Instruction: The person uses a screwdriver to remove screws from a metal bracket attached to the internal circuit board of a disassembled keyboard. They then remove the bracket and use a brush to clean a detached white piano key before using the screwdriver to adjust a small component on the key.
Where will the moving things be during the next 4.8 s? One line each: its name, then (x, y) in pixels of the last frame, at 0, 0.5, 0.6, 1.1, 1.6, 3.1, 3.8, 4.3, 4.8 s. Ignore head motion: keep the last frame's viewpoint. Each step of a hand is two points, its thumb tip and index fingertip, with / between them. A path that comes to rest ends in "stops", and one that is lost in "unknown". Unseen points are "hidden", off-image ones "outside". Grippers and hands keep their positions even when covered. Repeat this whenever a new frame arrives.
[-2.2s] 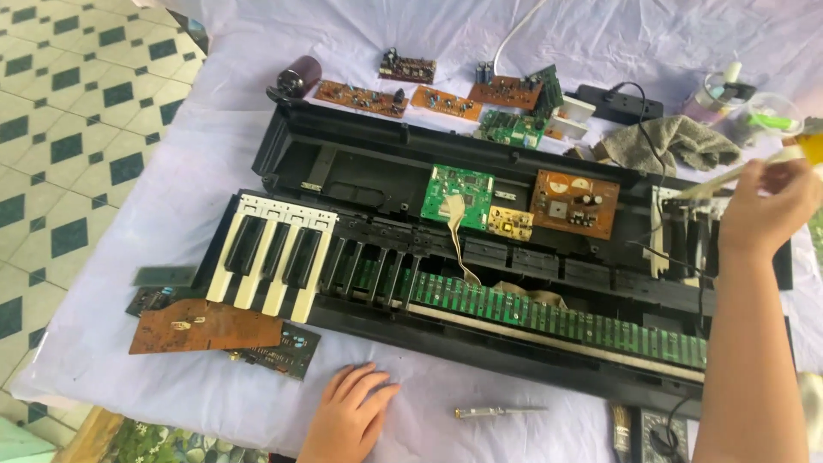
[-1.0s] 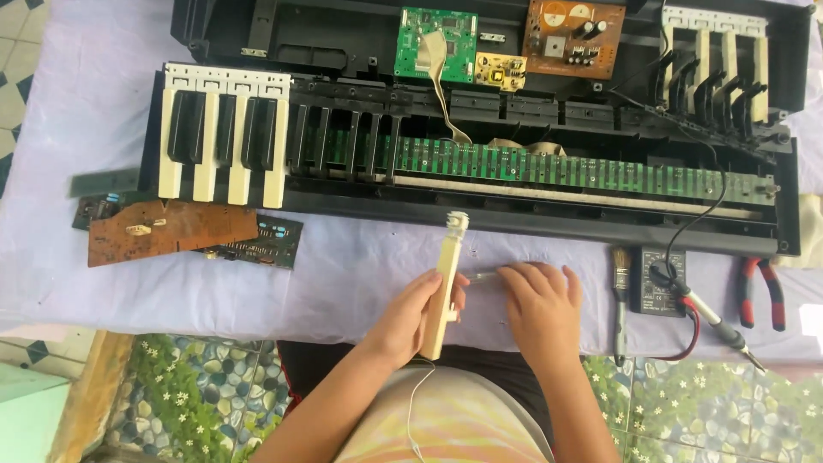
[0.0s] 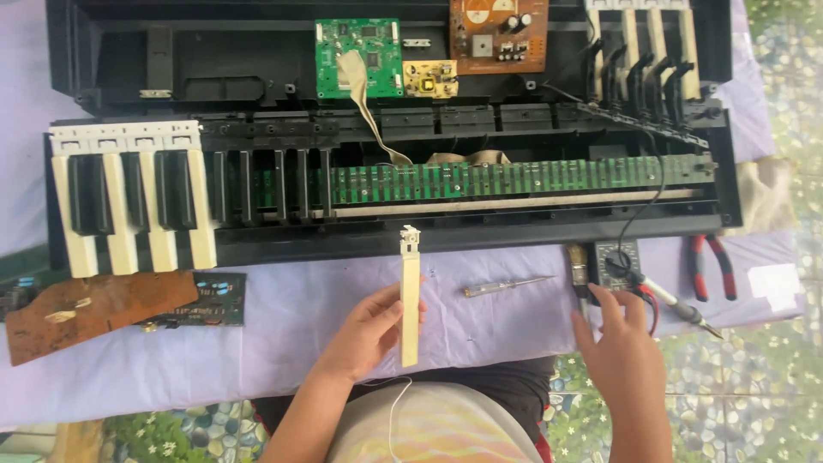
white piano key: (410, 297) (394, 301) (394, 302) (380, 301) (369, 303) (395, 318) (408, 318) stops
black-handled paintbrush: (583, 293) (597, 300) (604, 292) (502, 322) (422, 381) (447, 319) (463, 306) (476, 287) (471, 298)
left hand: (404, 303)/(424, 283) (381, 291)/(410, 307) (381, 289)/(408, 310) (364, 292)/(399, 306) (354, 297)/(385, 310) (385, 312)/(406, 328) (402, 322)/(414, 326) stops
right hand: (576, 318)/(592, 290) (613, 338)/(614, 325) (630, 325)/(628, 314) (529, 346)/(511, 338) (442, 408)/(423, 406) (469, 340)/(455, 340) (482, 319)/(473, 321) (506, 281)/(499, 280) (494, 305)/(493, 296)

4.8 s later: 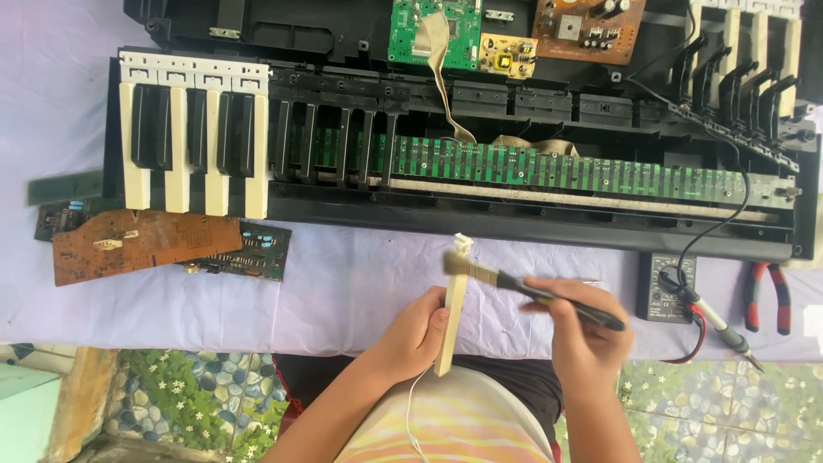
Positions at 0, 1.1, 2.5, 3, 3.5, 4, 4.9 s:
white piano key: (451, 306) (441, 304) (427, 286) (421, 285) (430, 295) (430, 297) (410, 285)
black-handled paintbrush: (534, 293) (523, 309) (476, 322) (483, 328) (485, 334) (479, 346) (458, 395)
left hand: (445, 309)/(456, 317) (433, 299)/(450, 314) (417, 269)/(450, 268) (411, 270)/(439, 268) (423, 286)/(451, 286) (430, 279)/(455, 285) (399, 269)/(431, 271)
right hand: (557, 304)/(554, 295) (537, 336)/(527, 334) (491, 347)/(473, 346) (492, 338)/(481, 334) (493, 333)/(476, 329) (488, 367)/(470, 368) (463, 421)/(450, 417)

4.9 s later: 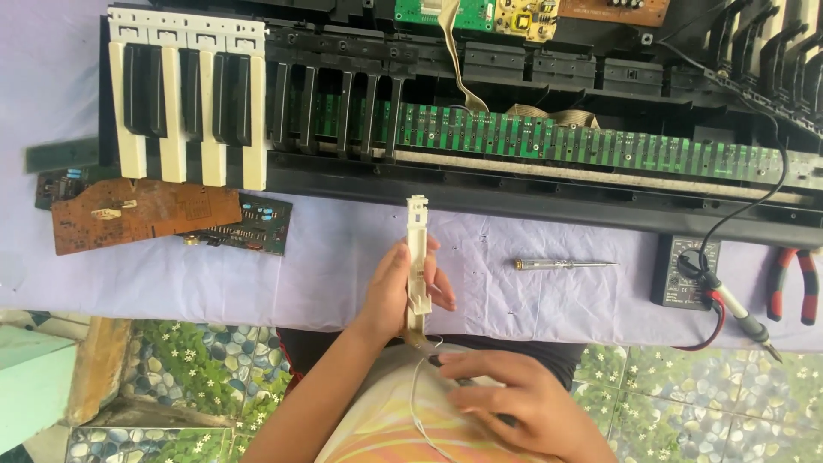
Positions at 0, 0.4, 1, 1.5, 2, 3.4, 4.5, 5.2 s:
white piano key: (417, 264) (419, 269) (423, 275) (437, 281) (439, 287) (424, 279) (433, 289) (432, 287)
black-handled paintbrush: (463, 378) (461, 379) (471, 354) (486, 348) (496, 326) (490, 344) (482, 325) (482, 327)
left hand: (405, 246)/(439, 249) (413, 251)/(441, 238) (426, 256)/(446, 258) (435, 260)/(466, 262) (445, 263)/(459, 283) (422, 247)/(448, 235) (428, 249)/(464, 253) (424, 248)/(460, 254)
right hand: (468, 405)/(454, 400) (467, 406)/(454, 399) (476, 383)/(453, 378) (492, 364)/(474, 351) (509, 329)/(492, 315) (498, 352)/(480, 348) (484, 343)/(469, 341) (479, 343)/(467, 338)

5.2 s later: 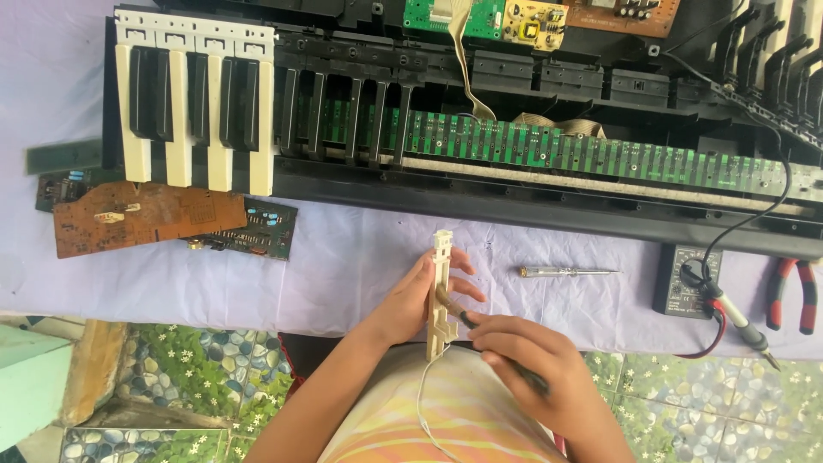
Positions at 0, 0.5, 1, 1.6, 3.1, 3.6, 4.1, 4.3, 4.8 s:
black-handled paintbrush: (491, 338) (494, 361) (499, 323) (510, 313) (530, 306) (515, 319) (537, 304) (521, 326) (534, 312)
left hand: (431, 256)/(465, 262) (441, 259)/(470, 277) (431, 253)/(470, 266) (450, 265)/(471, 286) (444, 265)/(472, 275) (447, 266)/(466, 279) (448, 269)/(475, 275) (453, 272)/(470, 285) (453, 273)/(479, 282)
right hand: (488, 354)/(475, 348) (486, 368)/(471, 361) (511, 353)/(474, 351) (519, 328)/(504, 331) (546, 319)/(538, 312) (525, 331)/(515, 328) (556, 311)/(551, 306) (543, 335)/(534, 330) (550, 322)/(540, 316)

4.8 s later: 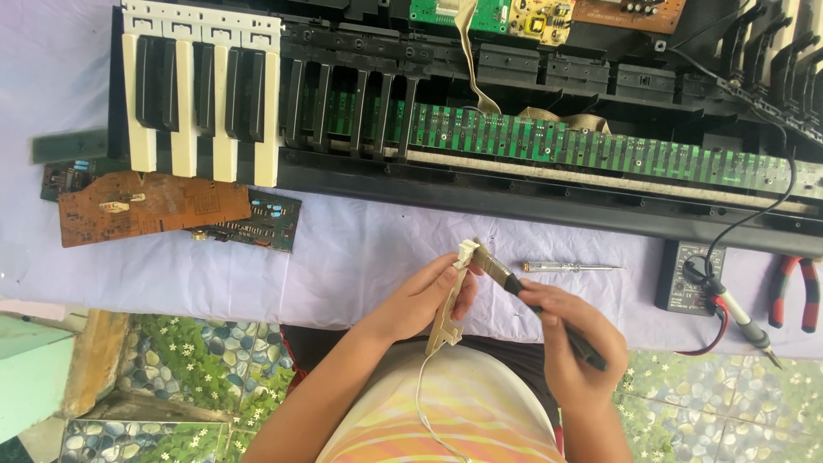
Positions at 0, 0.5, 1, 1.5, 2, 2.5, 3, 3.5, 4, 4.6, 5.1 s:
white piano key: (450, 297) (446, 292) (441, 288) (445, 297) (445, 296) (445, 295) (440, 293) (441, 292) (440, 290) (438, 290) (430, 299)
black-handled paintbrush: (536, 306) (524, 307) (496, 339) (497, 343) (522, 347) (505, 346) (507, 328) (514, 320) (509, 336) (503, 326) (524, 338)
left hand: (456, 267)/(482, 276) (447, 257)/(477, 260) (437, 249)/(469, 253) (456, 266)/(481, 275) (453, 265)/(481, 275) (448, 259)/(475, 270) (441, 255)/(470, 261) (440, 254)/(466, 264) (438, 252)/(462, 261) (433, 248)/(465, 262) (434, 247)/(447, 260)
right hand: (553, 315)/(542, 310) (540, 326)/(531, 314) (492, 354)/(478, 345) (494, 338)/(483, 335) (551, 327)/(527, 332) (520, 342)/(490, 342) (520, 336)/(499, 332) (529, 338)/(506, 328) (521, 341)/(492, 335) (502, 357)/(488, 346) (544, 366)/(523, 358)

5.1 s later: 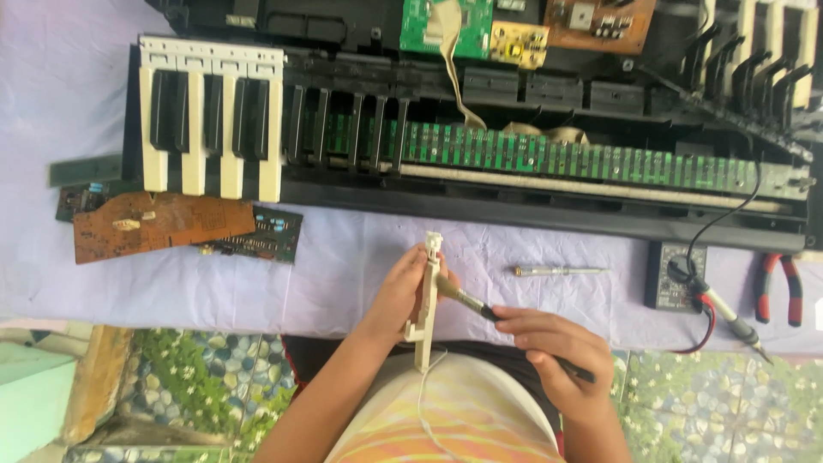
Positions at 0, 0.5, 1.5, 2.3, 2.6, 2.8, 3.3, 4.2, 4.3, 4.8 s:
black-handled paintbrush: (514, 329) (500, 333) (488, 357) (511, 353) (492, 331) (488, 336) (487, 323) (479, 359) (487, 382) (507, 371)
left hand: (429, 253)/(442, 265) (430, 255)/(447, 259) (412, 258)/(447, 247) (443, 260)/(447, 263) (430, 244)/(449, 261) (419, 235)/(455, 231) (411, 238)/(464, 255) (404, 228)/(425, 255) (402, 229)/(424, 258) (397, 230)/(418, 257)
right hand: (534, 354)/(515, 348) (514, 356)/(497, 349) (496, 380)/(482, 370) (535, 380)/(513, 369) (506, 366)/(485, 353) (496, 365)/(477, 352) (494, 352)/(475, 346) (485, 390)/(460, 379) (474, 399)/(458, 394) (511, 389)/(504, 392)

